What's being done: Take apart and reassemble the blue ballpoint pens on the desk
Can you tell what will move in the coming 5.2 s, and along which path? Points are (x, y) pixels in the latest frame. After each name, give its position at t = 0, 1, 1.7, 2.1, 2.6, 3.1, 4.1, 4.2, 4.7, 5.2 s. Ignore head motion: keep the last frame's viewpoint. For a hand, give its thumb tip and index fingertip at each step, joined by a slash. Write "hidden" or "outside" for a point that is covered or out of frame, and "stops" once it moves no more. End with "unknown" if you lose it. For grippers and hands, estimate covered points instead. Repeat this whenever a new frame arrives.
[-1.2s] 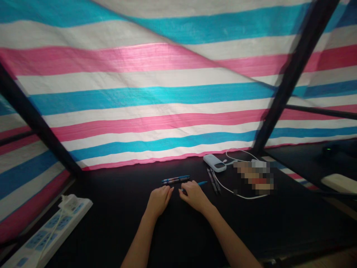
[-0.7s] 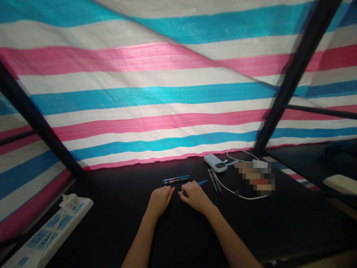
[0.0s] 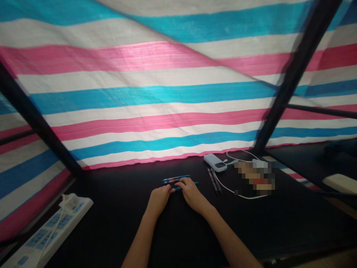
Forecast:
clear pen with black grip: (213, 181) (201, 180) (179, 187) (179, 188) stops
left hand: (172, 190)/(170, 192) (171, 190)/(174, 186) (171, 188)/(171, 187) (172, 190)/(171, 193) stops
right hand: (185, 190)/(175, 185) (202, 180)/(201, 180) (180, 188)/(176, 188) (181, 189)/(179, 191) (182, 190)/(181, 192) (182, 187)/(181, 190) (183, 186)/(179, 186) (183, 190)/(179, 186) (182, 191)/(180, 184) (183, 190)/(179, 187)

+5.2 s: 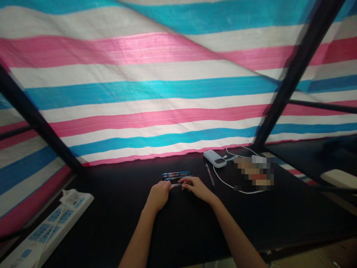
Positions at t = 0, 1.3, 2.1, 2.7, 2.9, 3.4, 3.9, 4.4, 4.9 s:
left hand: (171, 186)/(170, 189) (171, 184)/(171, 187) (172, 185)/(171, 189) (172, 185)/(171, 189) (172, 185)/(171, 189) (171, 185)/(172, 189) (172, 185)/(172, 189) (173, 186)/(172, 177) (169, 180)/(172, 179)

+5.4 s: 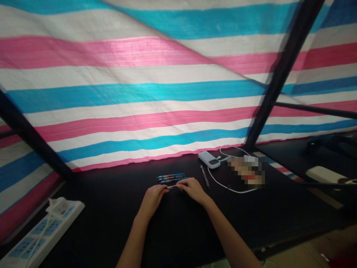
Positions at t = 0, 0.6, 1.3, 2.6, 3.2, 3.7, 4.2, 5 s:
smartphone with lit screen: (246, 172) (246, 172) (246, 172) (246, 172) (246, 172) (245, 172) (248, 201) (247, 201)
left hand: (167, 190)/(169, 187) (166, 190)/(168, 178) (166, 188)/(166, 187) (162, 186)/(163, 188) (168, 190)/(171, 187) (162, 185)/(162, 179) (165, 185)/(163, 176) (161, 184)/(166, 178)
right hand: (178, 185)/(178, 190) (169, 190)/(177, 185) (175, 184)/(184, 187) (172, 190)/(180, 190) (215, 172)/(219, 163) (246, 181)/(257, 170) (253, 218)/(263, 199) (255, 181)/(241, 186)

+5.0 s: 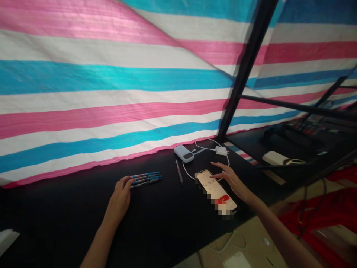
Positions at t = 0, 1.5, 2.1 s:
left hand: (130, 188)/(136, 179) (133, 190)/(137, 187) (133, 190)/(137, 187)
right hand: (222, 173)/(211, 178) (215, 175)/(203, 177) (217, 174)/(204, 174)

